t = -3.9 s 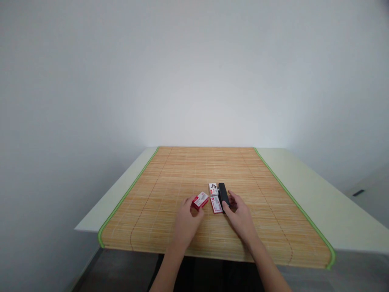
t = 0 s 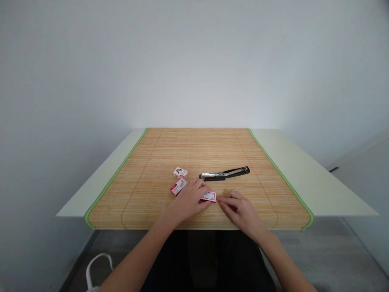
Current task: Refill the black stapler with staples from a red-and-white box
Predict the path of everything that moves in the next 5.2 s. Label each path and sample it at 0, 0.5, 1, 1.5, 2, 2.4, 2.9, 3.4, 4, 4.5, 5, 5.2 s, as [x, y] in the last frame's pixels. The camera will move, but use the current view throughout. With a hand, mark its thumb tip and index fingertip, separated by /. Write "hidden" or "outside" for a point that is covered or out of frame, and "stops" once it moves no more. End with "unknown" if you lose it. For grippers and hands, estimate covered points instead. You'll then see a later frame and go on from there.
red-and-white staple box: [209, 196] [207, 199] [212, 200] [222, 198] [222, 198] [222, 198] [222, 198] [222, 198] [222, 198] [223, 198] [217, 200] [216, 200]
silver strip of staples: hidden hidden hidden hidden hidden hidden hidden [206, 178] [207, 178] [216, 190] [211, 198] [211, 199]
left hand: [211, 202]/[212, 194] [209, 205]/[210, 195] [215, 208]/[216, 196] [213, 205]/[213, 196] [214, 207]/[214, 195] [210, 208]/[207, 193] [204, 179]/[203, 172] [206, 182]/[206, 181] [207, 182]/[206, 180] [206, 193]/[204, 187] [207, 205]/[206, 196] [207, 205]/[206, 197]
right hand: [222, 203]/[215, 199] [227, 208]/[216, 201] [227, 216]/[216, 205] [236, 205]/[228, 199] [235, 202]/[237, 204] [233, 196]/[233, 196] [209, 172]/[216, 176] [210, 178]/[213, 181] [210, 175]/[213, 179] [220, 187]/[221, 191] [214, 196]/[215, 200] [215, 197]/[217, 200]

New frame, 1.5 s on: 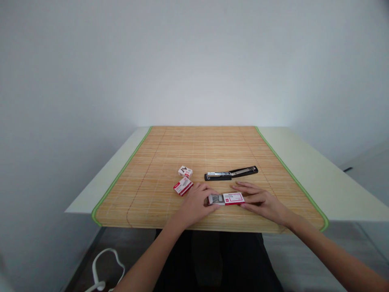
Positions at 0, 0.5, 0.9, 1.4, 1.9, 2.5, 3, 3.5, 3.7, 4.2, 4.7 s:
red-and-white staple box: [230, 199] [229, 198] [229, 198] [229, 198] [229, 198] [229, 198] [230, 198] [224, 200] [223, 200] [220, 199] [230, 200]
silver strip of staples: hidden hidden hidden hidden [212, 177] [213, 177] [222, 190] [217, 198] [217, 199] [218, 199] hidden
left hand: [220, 206]/[220, 196] [220, 207]/[220, 195] [216, 208]/[213, 192] [210, 178]/[208, 170] [212, 181]/[212, 180] [213, 181]/[212, 179] [213, 193]/[210, 187] [213, 205]/[212, 196] stops
right hand: [244, 206]/[235, 200] [243, 203]/[244, 205] [241, 197]/[241, 196] [215, 171]/[223, 175] [217, 177]/[219, 181] [216, 174]/[220, 179] [227, 187]/[227, 191] [221, 196]/[221, 200] [222, 197]/[223, 200] [222, 201]/[218, 200] [236, 205]/[230, 195]

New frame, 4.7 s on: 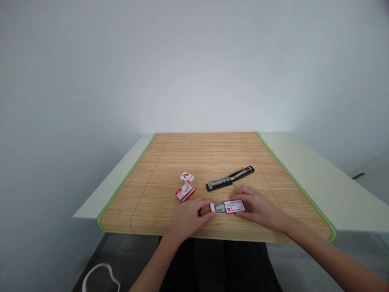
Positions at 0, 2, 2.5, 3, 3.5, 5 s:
black stapler: [230, 179] [231, 179] [234, 188] [220, 187] [223, 188] [224, 189]
red-and-white staple box: [231, 207] [222, 205] stops
red-and-white staple box: [185, 191] [185, 191] [185, 191] [185, 191] [182, 189] [148, 176]
left hand: [215, 214]/[214, 204] [210, 192]/[211, 184] [213, 193]/[216, 186] [214, 195]/[213, 191] [199, 198]/[203, 191] [179, 185]/[179, 175]
right hand: [237, 213]/[231, 202] [249, 173]/[248, 171] [248, 184]/[246, 176] [216, 192]/[214, 188] [227, 193]/[222, 181] [229, 194]/[226, 182]

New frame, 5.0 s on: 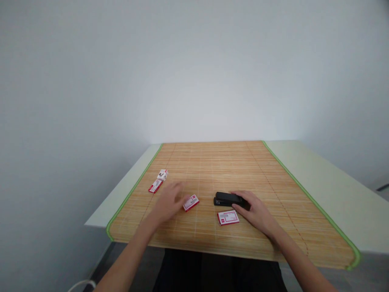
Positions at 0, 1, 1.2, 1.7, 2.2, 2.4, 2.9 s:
black stapler: [230, 200] [229, 199] [224, 196] [169, 183] [157, 184] stops
red-and-white staple box: [228, 217] [228, 217] [228, 217] [228, 217] [225, 217] [228, 215] [150, 174]
red-and-white staple box: [156, 186] [152, 191] [148, 190] [145, 191] [146, 188] [147, 188] hidden
red-and-white staple box: [191, 203] [171, 171] stops
small white printed box: [162, 174] [158, 192] [158, 193] [158, 193] [154, 188] stops
left hand: [184, 194]/[185, 184] [153, 190]/[160, 188] [149, 187]/[154, 185] [163, 196]/[154, 185] [156, 195]/[151, 185] stops
right hand: [236, 205]/[232, 193] [235, 205]/[232, 198] [229, 201]/[227, 196] [166, 189]/[172, 189] [215, 219]/[210, 203] [226, 219]/[218, 213] [151, 179]/[151, 174]

